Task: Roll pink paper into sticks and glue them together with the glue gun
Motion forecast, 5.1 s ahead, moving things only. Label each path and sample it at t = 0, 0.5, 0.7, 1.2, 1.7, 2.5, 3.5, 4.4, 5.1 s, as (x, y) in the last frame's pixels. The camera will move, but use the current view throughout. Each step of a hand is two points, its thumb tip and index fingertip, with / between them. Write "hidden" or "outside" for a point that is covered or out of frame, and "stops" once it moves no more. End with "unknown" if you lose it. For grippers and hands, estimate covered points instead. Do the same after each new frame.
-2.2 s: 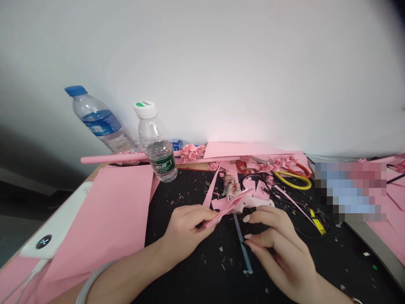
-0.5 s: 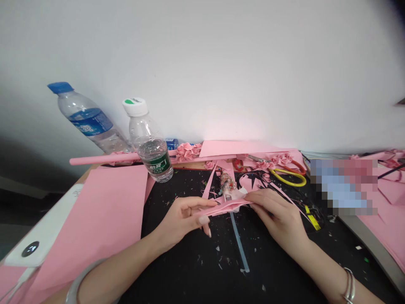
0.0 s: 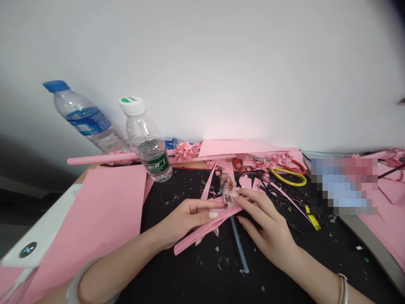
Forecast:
flattened pink paper stick: (208, 228) (204, 248) (204, 250) (199, 239) (199, 238) (198, 238) (198, 238) (196, 237) (218, 207)
left hand: (219, 213)/(226, 204) (224, 220)/(226, 234) (224, 219)/(223, 233) (217, 207)/(220, 214) (217, 209)/(217, 215) (215, 209)/(216, 216) (216, 212)/(216, 217) (217, 213)/(211, 225) (208, 217)/(216, 203)
right hand: (245, 215)/(233, 199) (244, 220)/(228, 213) (242, 220)/(225, 213) (233, 230)/(218, 205) (231, 230)/(215, 207) (229, 232)/(214, 212) (229, 239)/(212, 216) (245, 221)/(238, 212) (250, 208)/(242, 205)

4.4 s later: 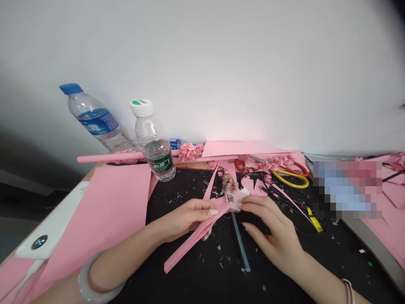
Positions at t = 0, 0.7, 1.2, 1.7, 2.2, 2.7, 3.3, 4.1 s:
flattened pink paper stick: (199, 234) (220, 206) (214, 192) (200, 184) (195, 179) (196, 182) (197, 181) hidden
glue gun: (240, 198) (240, 198) (240, 198) (240, 198) (241, 200) (253, 192) (252, 201) (252, 201)
stack of pink paper sheets: (239, 148) (239, 148) (239, 148) (239, 148) (239, 148) (239, 148) (238, 147) (225, 166)
left hand: (219, 211)/(213, 224) (211, 215)/(218, 203) (197, 193)/(206, 194) (192, 186)/(196, 192) (187, 186)/(191, 175) (189, 187)/(192, 177) (197, 193)/(208, 186) (199, 185)/(205, 173)
right hand: (247, 220)/(240, 211) (251, 207)/(244, 205) (264, 197)/(270, 207) (269, 191)/(269, 195) (257, 211)/(244, 192) (268, 199)/(258, 183) (259, 162)/(252, 144) (238, 189)/(227, 177)

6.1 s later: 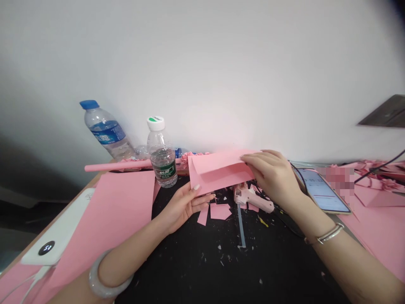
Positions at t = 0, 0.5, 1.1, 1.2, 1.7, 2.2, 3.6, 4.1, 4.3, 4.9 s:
glue gun: (247, 198) (247, 198) (247, 198) (247, 198) (258, 184) (264, 173) (263, 178) stops
single pink paper sheet: (225, 161) (246, 157) (212, 231) (206, 234) (204, 215) (211, 231) (220, 256) (221, 260) stops
stack of pink paper sheets: (220, 177) (214, 158) (217, 162) stops
left hand: (202, 187)/(205, 181) (203, 179)/(207, 173) (206, 202)/(211, 196) (204, 207)/(210, 199) (198, 199)/(200, 190) (202, 211)/(207, 198) (204, 217)/(214, 212) (209, 223)/(217, 216) (209, 222)/(217, 222) (210, 221)/(218, 218)
right hand: (251, 164)/(242, 161) (294, 157)/(285, 147) (258, 198)/(245, 177) (256, 194)/(253, 176) (262, 189)/(261, 178) (272, 180)/(271, 168) (237, 215)/(224, 207) (229, 222)/(219, 215) (228, 223)/(221, 223) (227, 224)/(221, 217)

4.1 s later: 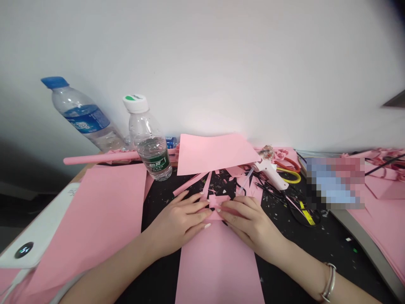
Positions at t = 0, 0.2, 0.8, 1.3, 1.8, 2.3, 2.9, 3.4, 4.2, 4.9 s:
right hand: (228, 219)/(217, 211) (227, 221)/(219, 220) (226, 222)/(220, 214) (230, 218)/(220, 213) (232, 217)/(222, 214) (233, 218)/(222, 217) (230, 217)/(223, 217) (232, 216)/(225, 215) (233, 217)/(225, 216) (232, 219)/(224, 218)

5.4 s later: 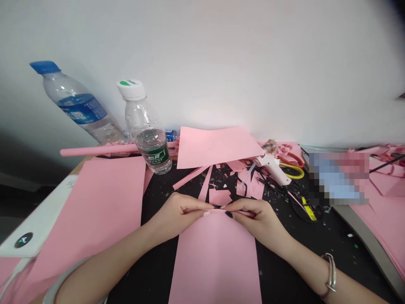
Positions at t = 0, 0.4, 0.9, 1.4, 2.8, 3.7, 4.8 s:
left hand: (207, 212)/(218, 209) (204, 209)/(216, 209) (203, 205)/(214, 207) (205, 207)/(212, 206) (205, 206)/(212, 207) (206, 208)/(211, 212) (209, 209)/(217, 210)
right hand: (230, 213)/(223, 212) (235, 209)/(224, 211) (233, 210)/(222, 205) (229, 208)/(218, 202) (230, 202)/(225, 198) (236, 204)/(232, 209) (236, 211)/(233, 214)

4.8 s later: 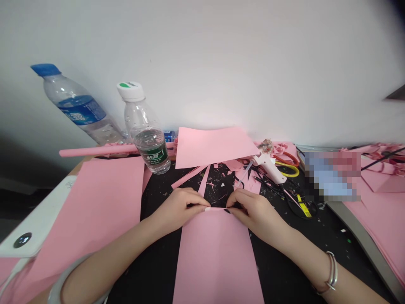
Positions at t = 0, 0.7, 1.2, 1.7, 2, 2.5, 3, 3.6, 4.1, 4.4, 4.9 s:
left hand: (207, 207)/(215, 208) (208, 200)/(212, 203) (201, 208)/(210, 203) (195, 206)/(201, 202) (197, 202)/(200, 202) (199, 197)/(205, 198) (201, 202)/(201, 203) (201, 204)/(204, 203) (199, 206)/(205, 206) (201, 195)/(203, 204) (202, 197)/(208, 199)
right hand: (233, 208)/(231, 211) (230, 199)/(220, 200) (236, 209)/(224, 200) (236, 217)/(220, 203) (236, 217)/(221, 203) (235, 217)/(221, 203) (235, 212)/(223, 199) (228, 207)/(221, 202) (229, 207)/(223, 205) (230, 197)/(226, 200) (230, 200)/(227, 202)

